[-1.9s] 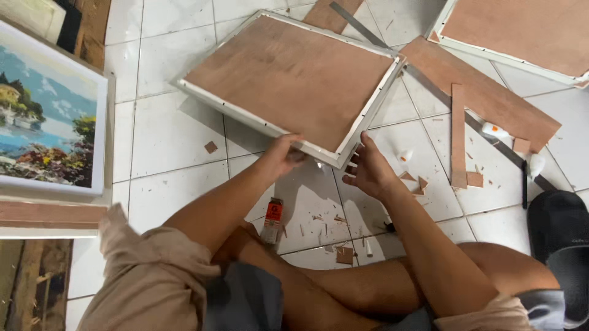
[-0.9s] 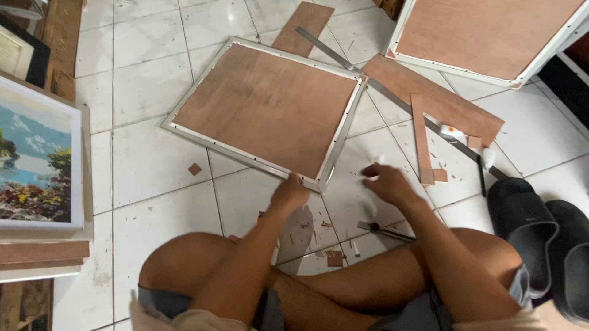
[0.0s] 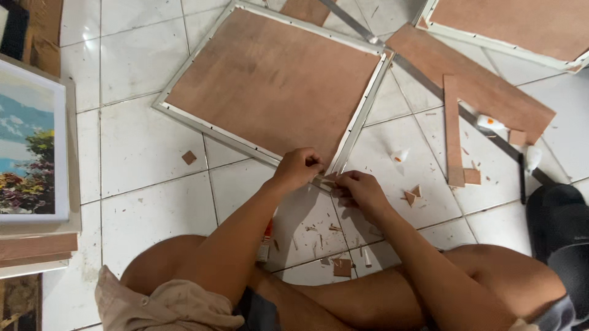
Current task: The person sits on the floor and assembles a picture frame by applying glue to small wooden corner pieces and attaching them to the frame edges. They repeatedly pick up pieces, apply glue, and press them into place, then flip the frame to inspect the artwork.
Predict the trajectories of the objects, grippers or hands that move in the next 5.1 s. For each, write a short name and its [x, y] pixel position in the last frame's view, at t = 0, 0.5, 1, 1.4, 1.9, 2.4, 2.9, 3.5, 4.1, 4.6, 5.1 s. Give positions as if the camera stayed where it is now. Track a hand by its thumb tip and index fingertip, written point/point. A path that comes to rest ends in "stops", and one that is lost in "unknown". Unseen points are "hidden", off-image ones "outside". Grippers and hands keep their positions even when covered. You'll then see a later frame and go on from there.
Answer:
small white glue bottle: [400, 156] [400, 156] [400, 156] [400, 156] [402, 154] [355, 193] stops
left hand: [320, 167]/[322, 163] [325, 180]/[326, 175] [327, 184]/[332, 181] [327, 182]/[328, 183] [327, 183]/[330, 182] [325, 182]/[329, 183] [324, 180]/[329, 181] [326, 181]/[330, 182] [326, 182]/[331, 181] [324, 182]/[331, 180] [322, 179]/[330, 175]
right hand: [334, 177]/[336, 181] [337, 184]/[334, 176] [336, 185]/[334, 179] [353, 177]/[351, 172] [388, 164]/[402, 153] [350, 197]/[357, 192] [348, 195]/[353, 194] [347, 193]/[352, 194] [348, 196]/[353, 197] [347, 197]/[352, 201] [348, 193]/[348, 194]

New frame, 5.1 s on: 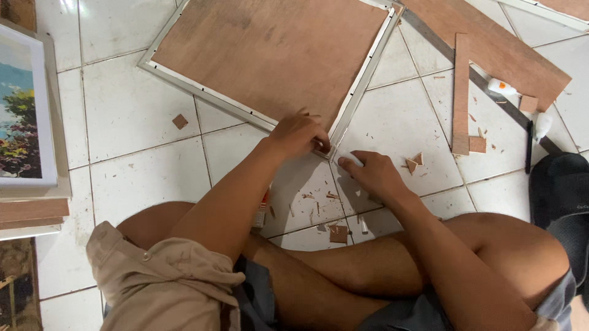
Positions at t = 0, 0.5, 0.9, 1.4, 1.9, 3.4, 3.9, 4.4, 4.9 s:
small white glue bottle: [351, 159] [337, 164] [334, 163] [331, 161] [332, 161] [387, 120] [393, 110] stops
left hand: [318, 146]/[327, 142] [314, 138]/[327, 147] [314, 139]/[324, 147] [312, 140]/[326, 146] [311, 140]/[326, 146] [319, 146]/[326, 149] [320, 144]/[323, 148] [316, 139]/[314, 121] [318, 147]/[303, 121]
right hand: [345, 160]/[346, 161] [331, 167]/[334, 170] [329, 165]/[334, 167] [327, 164]/[332, 166] [329, 161]/[332, 170] [382, 130]/[385, 116] [343, 170]/[331, 157] [342, 169]/[329, 158] [347, 165]/[330, 158]

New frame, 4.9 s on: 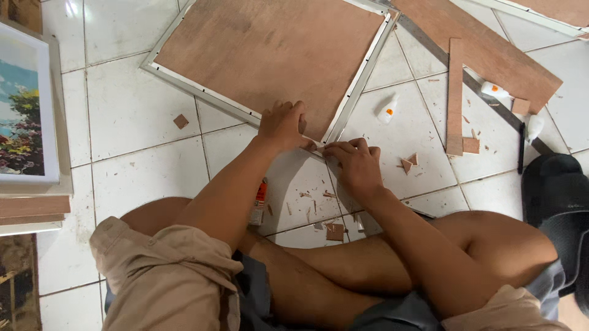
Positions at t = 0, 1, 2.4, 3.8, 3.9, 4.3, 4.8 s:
white picture frame with plywood backing: [269, 52] [269, 52] [269, 52] [265, 41] [264, 41] [263, 30] [275, 18]
small white glue bottle: [388, 110] [390, 112] [401, 123] [391, 120] stops
small triangular plywood corner piece: [316, 148] [322, 151] [415, 2] stops
left hand: [315, 146]/[301, 121] [330, 144]/[304, 123] [290, 96]/[293, 110] [218, 77]/[237, 101] [222, 77]/[243, 90] [226, 62]/[255, 74] [217, 27]/[218, 41]
right hand: [343, 164]/[327, 156] [386, 102]/[407, 102] [399, 130]/[413, 116] [288, 121]/[289, 119] [285, 111]/[288, 108] [281, 105]/[276, 93] [272, 49]/[285, 49]

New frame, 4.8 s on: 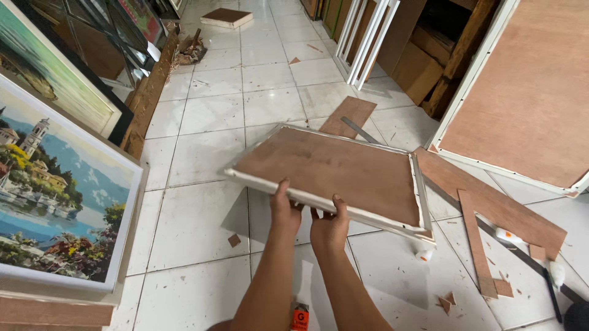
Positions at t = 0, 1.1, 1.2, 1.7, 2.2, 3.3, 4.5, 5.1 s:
white picture frame with plywood backing: [331, 173] [389, 149] [367, 163] [330, 183] [330, 190] [336, 191] stops
small triangular plywood corner piece: [445, 304] hidden hidden hidden hidden [448, 303] [351, 282] [350, 288]
left hand: [289, 176]/[282, 181] [296, 187]/[283, 178] [296, 197]/[282, 191] [292, 211]/[283, 211] [296, 215]/[278, 217] [304, 190]/[287, 186] [343, 279]/[348, 273] [341, 280]/[348, 279]
right hand: [334, 196]/[339, 194] [447, 188]/[441, 184] [432, 187]/[425, 184] [393, 186]/[386, 189] [387, 208]/[385, 215] [453, 304]/[450, 292] [355, 283]/[354, 278] [356, 282]/[358, 278]

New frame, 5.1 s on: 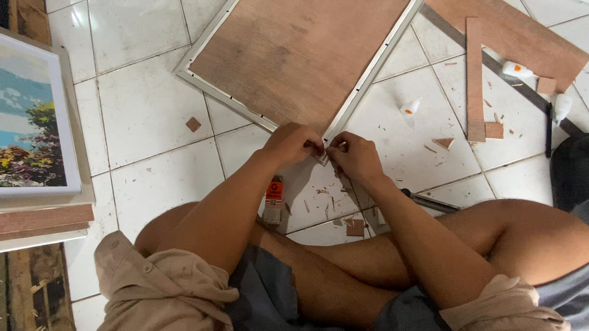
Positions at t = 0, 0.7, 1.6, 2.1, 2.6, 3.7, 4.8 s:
small white glue bottle: [410, 108] [410, 108] [419, 102] [348, 143] [339, 157] [346, 147] [348, 154]
left hand: [314, 148]/[322, 146] [317, 152]/[324, 155] [318, 157]/[322, 143] [321, 152]/[325, 144] [317, 153]/[324, 148] [319, 153]/[317, 152] [330, 154]/[318, 155]
right hand: [330, 148]/[333, 143] [454, 109]/[475, 106] [405, 105]/[413, 96] [342, 148]/[341, 145] [334, 162]/[331, 158] [335, 156]/[336, 153] [344, 158]/[349, 155]

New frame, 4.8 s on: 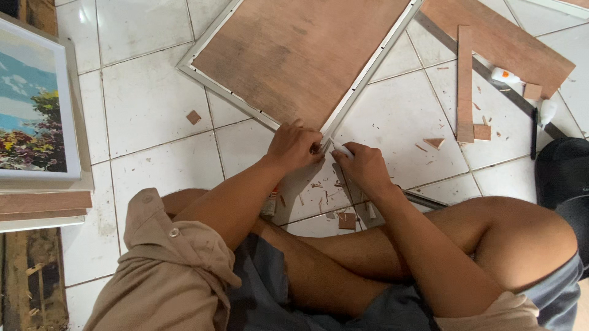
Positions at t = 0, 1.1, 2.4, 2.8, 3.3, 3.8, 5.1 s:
small white glue bottle: [341, 150] [337, 152] [337, 139] [331, 142] [331, 143] [331, 142] [331, 159]
left hand: [324, 148]/[313, 148] [319, 149]/[311, 149] [319, 155]/[315, 146] [310, 146]/[310, 143] [307, 142]/[313, 134] [304, 142]/[315, 137] [309, 142]/[316, 144]
right hand: [337, 152]/[342, 150] [332, 157]/[337, 154] [334, 140]/[330, 141] [330, 144]/[332, 147] [327, 145]/[331, 148] [326, 143]/[330, 147] [324, 165]/[329, 159]

